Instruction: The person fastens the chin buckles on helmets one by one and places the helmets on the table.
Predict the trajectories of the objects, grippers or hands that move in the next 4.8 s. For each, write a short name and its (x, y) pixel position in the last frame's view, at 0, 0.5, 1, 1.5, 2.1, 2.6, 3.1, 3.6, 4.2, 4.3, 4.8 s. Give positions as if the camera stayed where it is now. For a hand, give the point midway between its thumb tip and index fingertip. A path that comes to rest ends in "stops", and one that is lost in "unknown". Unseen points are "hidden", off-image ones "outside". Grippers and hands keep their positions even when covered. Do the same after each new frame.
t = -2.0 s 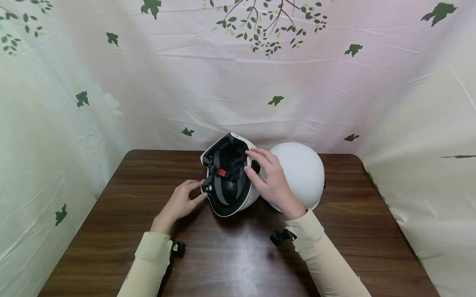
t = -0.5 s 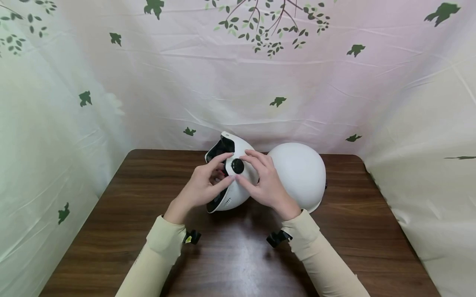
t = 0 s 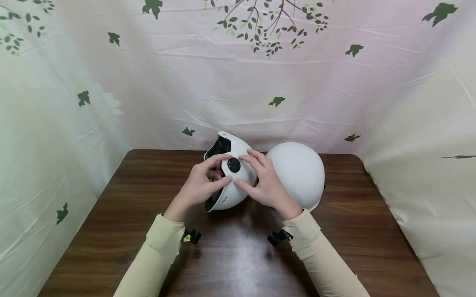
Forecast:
white helmet with chin strap: (232, 172) (231, 172) (230, 171) (227, 173) (224, 174) (223, 173) (222, 173) (223, 174) stops
left hand: (234, 169) (229, 167) (220, 165) (207, 162) (199, 161) (196, 161) (193, 161) (195, 162) (194, 171) (195, 171) (196, 174)

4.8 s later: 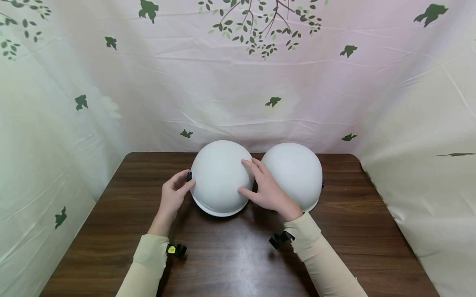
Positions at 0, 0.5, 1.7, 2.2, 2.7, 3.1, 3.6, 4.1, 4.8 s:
left hand: (194, 176) (195, 177) (223, 184) (224, 179) (263, 188) (274, 192) (275, 192) (275, 189) (265, 176)
right hand: (243, 175) (243, 178) (288, 161) (296, 165) (297, 165) (298, 165) (299, 166) (308, 162) (316, 157)

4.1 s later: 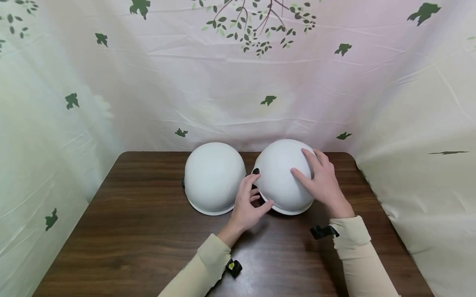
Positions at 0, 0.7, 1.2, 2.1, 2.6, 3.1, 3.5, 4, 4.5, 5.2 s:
white helmet with chin strap: (286, 177) (284, 172) (286, 171) (289, 170) (291, 173) (293, 175) (295, 175) (297, 175) (294, 173) (292, 174)
left hand: (270, 188) (260, 175) (262, 170) (283, 179) (283, 185) (266, 182) (265, 182) (261, 183) (261, 182) (259, 177)
right hand: (303, 161) (311, 156) (316, 156) (312, 163) (315, 161) (321, 161) (328, 160) (339, 156) (336, 161) (333, 167)

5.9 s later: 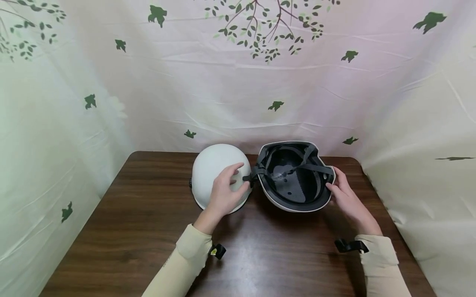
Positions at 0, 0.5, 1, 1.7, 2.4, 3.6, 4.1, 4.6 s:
left hand: (249, 174) (214, 156) (185, 152) (182, 149) (238, 158) (262, 164) (262, 168) (260, 164)
right hand: (337, 174) (356, 167) (359, 159) (356, 158) (321, 149) (273, 179) stops

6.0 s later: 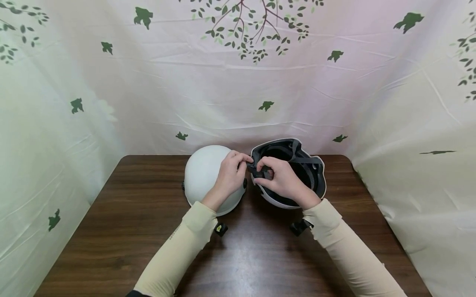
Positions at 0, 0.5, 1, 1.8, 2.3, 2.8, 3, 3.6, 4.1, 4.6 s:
right hand: (260, 177) (257, 175) (258, 174) (261, 176) (260, 173) (260, 170) (260, 169) (261, 168) (265, 168) (266, 164)

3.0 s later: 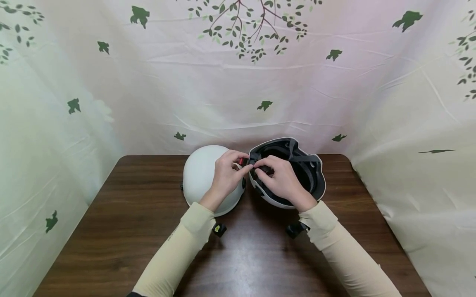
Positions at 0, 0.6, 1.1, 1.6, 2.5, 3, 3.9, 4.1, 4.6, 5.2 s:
right hand: (259, 169) (260, 168) (263, 168) (265, 164) (268, 164) (266, 164) (264, 164) stops

